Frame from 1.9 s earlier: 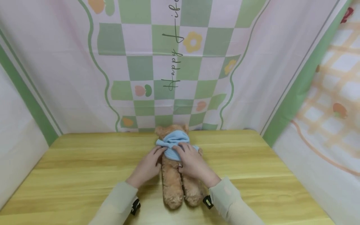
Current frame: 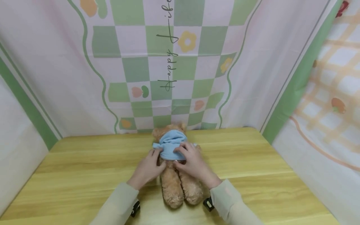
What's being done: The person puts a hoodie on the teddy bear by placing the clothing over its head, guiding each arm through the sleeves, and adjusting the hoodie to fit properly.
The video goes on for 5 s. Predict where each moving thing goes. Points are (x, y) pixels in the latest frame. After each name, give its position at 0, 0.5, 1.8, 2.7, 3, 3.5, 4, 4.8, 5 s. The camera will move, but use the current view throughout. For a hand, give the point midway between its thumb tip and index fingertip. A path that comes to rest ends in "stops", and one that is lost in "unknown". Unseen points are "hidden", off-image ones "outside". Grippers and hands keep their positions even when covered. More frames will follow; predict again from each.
brown teddy bear: (173, 164) (174, 164) (176, 166) (176, 166) (176, 165) (174, 165) (177, 162) (186, 164) (185, 164)
light blue toy hoodie: (172, 147) (173, 147) (175, 148) (176, 151) (177, 150) (174, 149) (175, 145) (176, 153) (174, 154)
left hand: (173, 154) (175, 159) (181, 159) (181, 159) (180, 159) (178, 156) (180, 148) (179, 157) (170, 154)
right hand: (181, 157) (185, 159) (186, 132) (186, 144) (195, 149) (192, 149) (195, 142) (189, 144) (186, 145)

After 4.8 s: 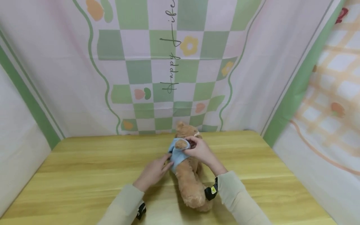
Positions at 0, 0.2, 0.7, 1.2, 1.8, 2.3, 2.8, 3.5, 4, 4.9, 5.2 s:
brown teddy bear: (187, 165) (186, 166) (182, 166) (179, 163) (175, 159) (173, 160) (175, 161) stops
light blue toy hoodie: (177, 154) (175, 156) (174, 152) (173, 148) (169, 147) (170, 146) (174, 145) (173, 146) (175, 150) stops
left hand: (180, 159) (171, 156) (177, 143) (174, 146) (167, 150) (167, 152) (179, 154) (178, 155) (180, 158) (177, 157) (176, 156)
right hand: (190, 146) (187, 146) (184, 150) (196, 150) (196, 155) (195, 145) (194, 150) (191, 155) (192, 159) (193, 153) (194, 152)

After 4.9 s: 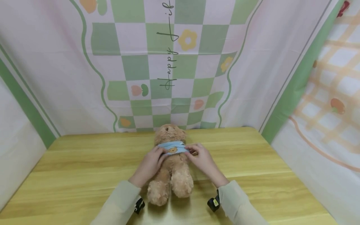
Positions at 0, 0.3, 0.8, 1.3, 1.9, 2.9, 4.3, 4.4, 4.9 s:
light blue toy hoodie: (173, 148) (174, 149) (173, 149) (173, 149) (172, 149) (173, 152) (176, 156) stops
left hand: (176, 155) (174, 154) (174, 155) (173, 156) (172, 160) (179, 163) (188, 163) stops
right hand: (192, 150) (192, 150) (192, 155) (191, 158) (188, 155) (193, 156) (201, 147) (199, 147) (197, 149)

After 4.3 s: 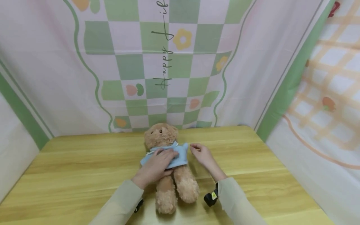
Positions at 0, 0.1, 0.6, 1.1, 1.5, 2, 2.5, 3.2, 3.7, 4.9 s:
left hand: (184, 162) (185, 162) (186, 163) (182, 163) (184, 164) (183, 160) (185, 160) (187, 159) (185, 160) (185, 155)
right hand: (197, 146) (195, 146) (193, 148) (191, 152) (194, 160) (195, 154) (197, 151) (195, 154) (199, 148) (193, 154)

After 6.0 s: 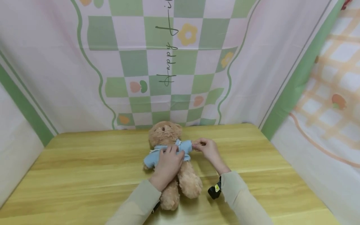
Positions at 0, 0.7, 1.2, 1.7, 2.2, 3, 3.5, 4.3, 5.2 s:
left hand: (191, 156) (193, 154) (183, 160) (181, 160) (183, 160) (158, 148) (160, 153) (163, 152) (162, 151)
right hand: (201, 145) (195, 144) (195, 144) (196, 155) (195, 160) (197, 145) (198, 146) (200, 145) (200, 143)

